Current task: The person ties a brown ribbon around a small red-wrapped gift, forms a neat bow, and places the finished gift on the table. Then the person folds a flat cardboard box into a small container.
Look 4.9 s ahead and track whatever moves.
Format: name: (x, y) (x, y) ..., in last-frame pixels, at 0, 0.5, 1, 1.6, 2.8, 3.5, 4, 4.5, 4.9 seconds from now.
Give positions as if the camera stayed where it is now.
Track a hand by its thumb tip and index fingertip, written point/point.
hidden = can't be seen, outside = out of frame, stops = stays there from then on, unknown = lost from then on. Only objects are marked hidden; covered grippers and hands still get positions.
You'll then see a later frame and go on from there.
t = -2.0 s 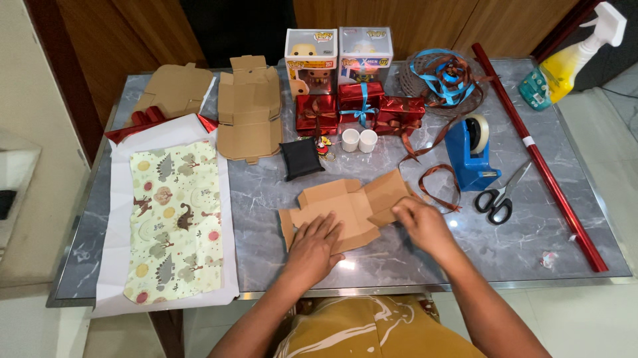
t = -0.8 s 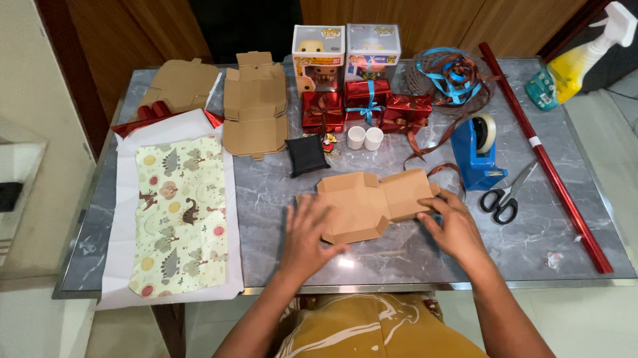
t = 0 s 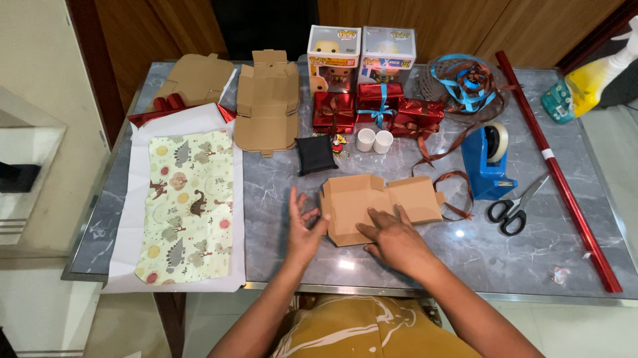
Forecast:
small brown cardboard box: (373, 206) (376, 205) (370, 207) (372, 215) (374, 215) (376, 214) (376, 216) (380, 220) (381, 219)
left hand: (327, 219)/(293, 190) (339, 221)/(317, 185) (305, 226)/(290, 192) (339, 257)/(332, 184) (351, 256)/(346, 195) (361, 246)/(350, 190) (332, 207)/(332, 185) (327, 208)/(327, 185) (326, 214)/(308, 189)
right hand: (370, 250)/(358, 223) (367, 244)/(355, 229) (379, 234)/(377, 229) (398, 240)/(406, 176) (378, 244)/(386, 197) (373, 213)/(381, 189) (352, 237)/(366, 192) (347, 243)/(344, 204) (347, 243)/(344, 208)

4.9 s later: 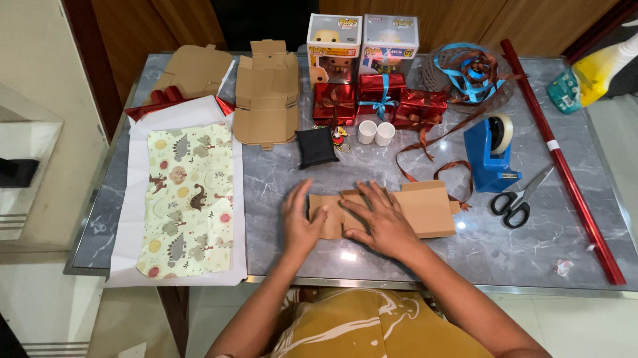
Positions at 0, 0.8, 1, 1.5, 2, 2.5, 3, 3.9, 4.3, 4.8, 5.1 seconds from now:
small brown cardboard box: (381, 212) (396, 212) (396, 213) (398, 213) (400, 211) (390, 194) (391, 198) (384, 204) (387, 204) (389, 207) (388, 212)
left hand: (325, 208)/(307, 182) (339, 219)/(345, 205) (337, 227)/(355, 218) (339, 223)/(355, 219) (339, 224)/(348, 225) (344, 226)/(351, 225) (366, 224)/(364, 193) (364, 225)/(366, 203) (367, 227)/(361, 203) (370, 225)/(350, 196) (369, 227)/(352, 192)
right hand: (346, 236)/(343, 201) (353, 246)/(360, 183) (356, 249)/(363, 182) (360, 246)/(362, 184) (362, 247)/(357, 190) (371, 240)/(378, 182) (410, 220)/(416, 197) (407, 213)/(402, 210) (409, 212)/(427, 181) (408, 208)/(419, 183) (407, 214)/(410, 199)

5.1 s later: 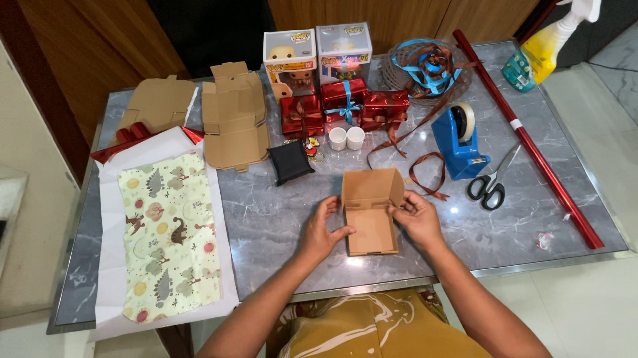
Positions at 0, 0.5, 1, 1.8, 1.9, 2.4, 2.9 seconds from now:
small brown cardboard box: (372, 212) (370, 219) (371, 224) (354, 205) (350, 201) (342, 193) (339, 193)
left hand: (355, 229)/(334, 197) (352, 228)/(339, 213) (351, 229)/(342, 216) (336, 218)/(328, 184) (331, 214)/(323, 180) (323, 203)/(317, 175) (323, 207)/(314, 175)
right hand: (391, 210)/(392, 195) (399, 219)/(394, 196) (392, 221)/(389, 200) (372, 204)/(372, 180) (367, 201)/(366, 177) (359, 193)/(356, 169) (369, 195)/(358, 165)

